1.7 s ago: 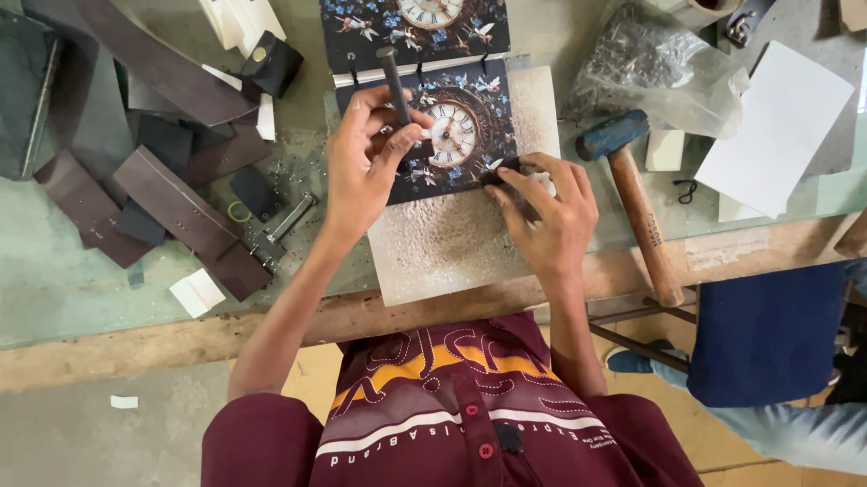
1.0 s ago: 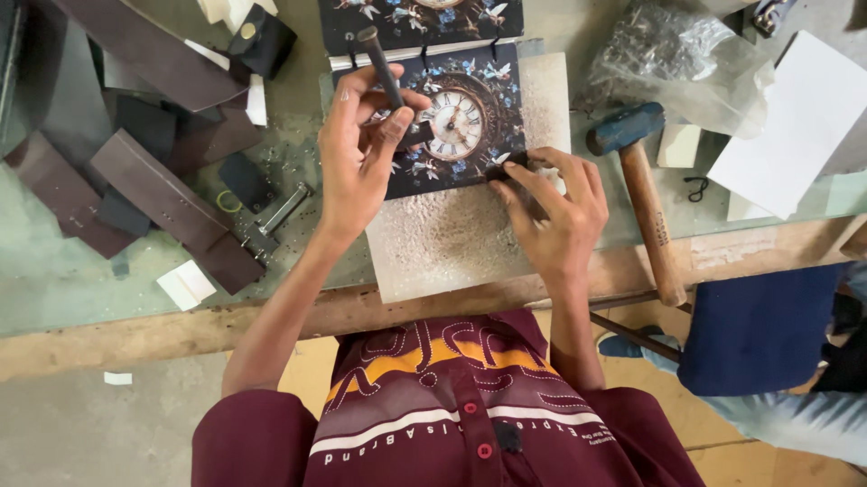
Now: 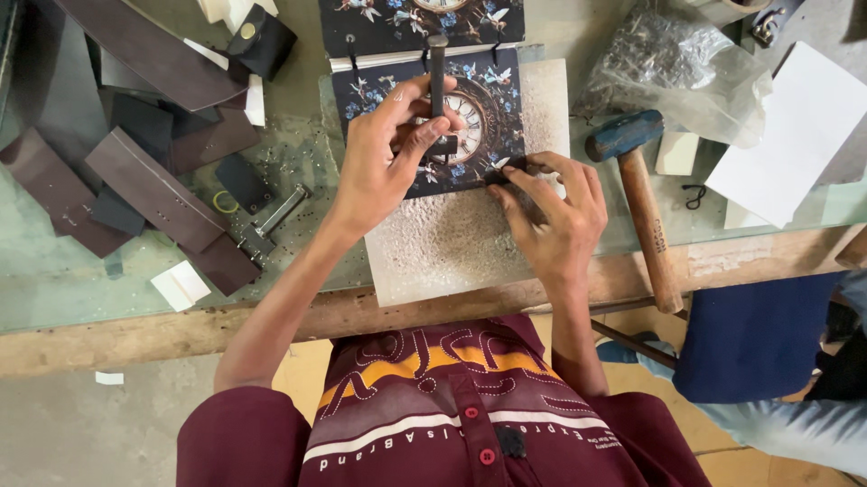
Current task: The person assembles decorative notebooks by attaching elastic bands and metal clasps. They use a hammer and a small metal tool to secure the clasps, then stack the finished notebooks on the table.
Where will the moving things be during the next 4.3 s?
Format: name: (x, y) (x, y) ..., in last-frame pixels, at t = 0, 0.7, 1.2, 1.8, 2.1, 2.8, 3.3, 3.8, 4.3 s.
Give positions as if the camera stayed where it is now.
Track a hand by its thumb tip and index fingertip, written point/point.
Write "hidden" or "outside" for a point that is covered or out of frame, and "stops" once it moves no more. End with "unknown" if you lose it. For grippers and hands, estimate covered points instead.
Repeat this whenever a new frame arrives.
clock-print notebook: (425, 64) (420, 52) (420, 52) (420, 52) (420, 52) (420, 52) (420, 52) (420, 52) (442, 27)
T-shaped metal punch: (438, 95) (438, 103) (451, 112) (464, 130) (459, 131) (472, 140) (455, 140) (352, 133) (139, 80)
blue-headed hammer with wooden handle: (641, 206) (635, 191) (613, 234) (584, 235) (587, 233) (666, 269) (633, 204) (646, 230) (646, 230)
left hand: (448, 123)/(449, 81) (443, 128)/(441, 95) (440, 141)/(448, 115) (452, 146)/(454, 122) (457, 146)/(453, 127) (464, 156)/(464, 129) (451, 147)/(460, 122) (393, 141)/(399, 124) (146, 94)/(93, 68)
right hand: (500, 192)/(512, 168) (624, 202)/(660, 178) (602, 228)/(582, 209) (575, 244)/(574, 213) (586, 243)/(567, 199) (615, 247)/(620, 216) (619, 220)/(650, 208) (480, 193)/(501, 117) (477, 97)/(451, 64)

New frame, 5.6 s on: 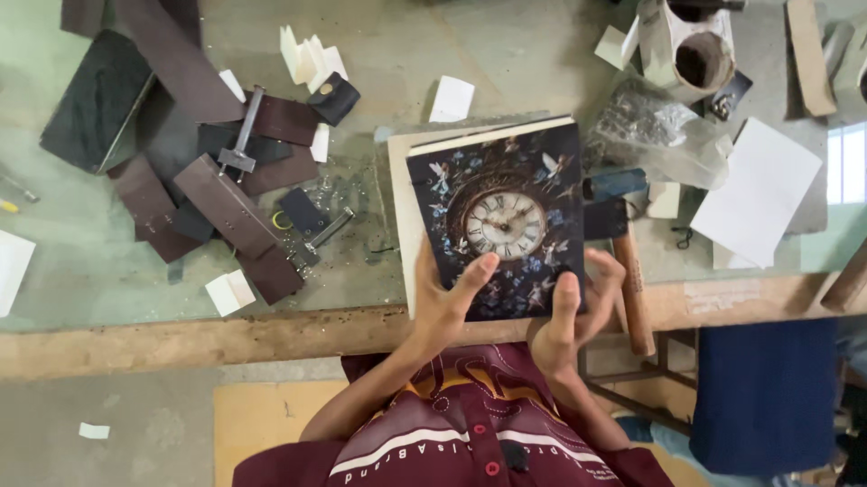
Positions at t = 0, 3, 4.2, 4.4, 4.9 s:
clock-print notebook: (499, 223) outside outside outside hidden
notebook with group portrait cover: hidden hidden outside outside (570, 168)
left hand: (493, 255)/(463, 201) (357, 307)/(356, 293) (354, 310)/(356, 302) (355, 311)/(356, 304) (391, 253)/(386, 227)
right hand: (579, 265)/(590, 240) outside outside outside (614, 236)/(609, 206)

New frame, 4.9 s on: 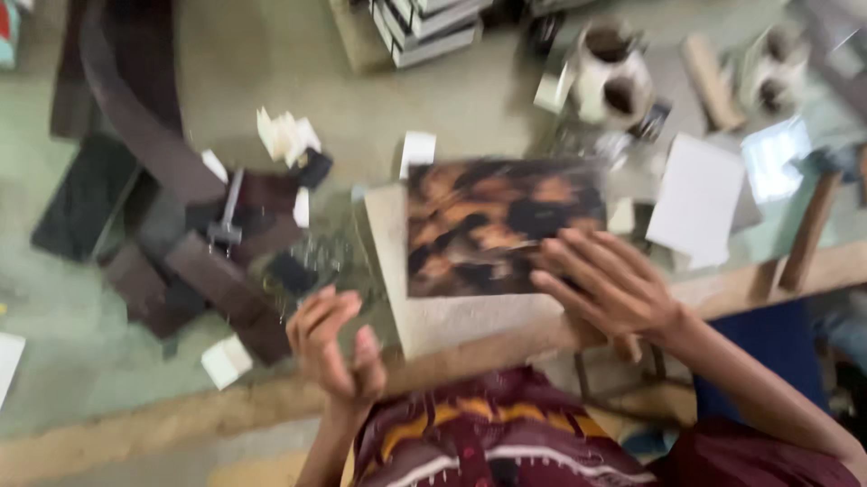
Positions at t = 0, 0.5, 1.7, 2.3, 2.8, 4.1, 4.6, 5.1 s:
notebook with group portrait cover: (504, 227) (465, 238) (459, 198) (447, 204) (449, 186) (444, 189) stops
black leather tab with metal clasp: hidden hidden (543, 327) (571, 234) (543, 241) stops
left hand: (367, 328)/(359, 306) (455, 315)/(463, 248) (456, 229)/(441, 214) (452, 227)/(433, 211) (452, 222)/(436, 203) stops
right hand: (555, 276)/(542, 252) (546, 277)/(545, 264) (562, 325)/(533, 305) (590, 242)/(574, 228) (583, 218)/(585, 193) (565, 233)/(554, 226) (503, 294)/(493, 275) (505, 295)/(491, 282)

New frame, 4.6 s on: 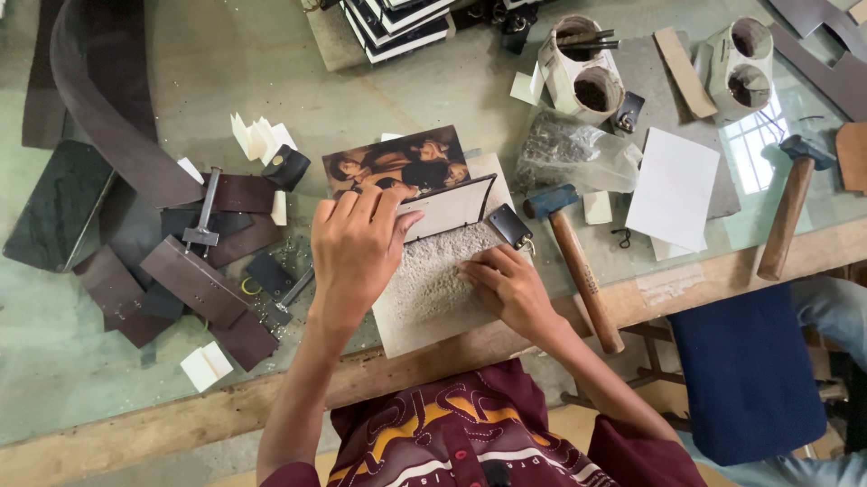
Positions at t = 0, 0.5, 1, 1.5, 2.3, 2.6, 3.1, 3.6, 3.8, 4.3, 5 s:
notebook with group portrait cover: (406, 183) (403, 180) (401, 187) (393, 188) (395, 186) (394, 184) (398, 181) (419, 190) (421, 198) (369, 224) (417, 195)
left hand: (419, 212)/(405, 193) (418, 212)/(403, 193) (416, 217)/(401, 199) (394, 224)/(399, 198) (386, 226)/(404, 190) (384, 226)/(403, 192) (400, 231)/(404, 195) (401, 226)/(413, 207) (387, 226)/(390, 213) (334, 231)/(320, 227) (387, 227)/(387, 213)
right hand: (473, 283)/(462, 264) (475, 284)/(459, 271) (459, 258)/(453, 247) (420, 223)/(415, 212) (415, 213)/(418, 209) (412, 213)/(419, 206) (414, 212)/(427, 206) (459, 296)/(457, 278) (466, 296)/(464, 284) (460, 331)/(459, 311) (476, 302)/(472, 282)

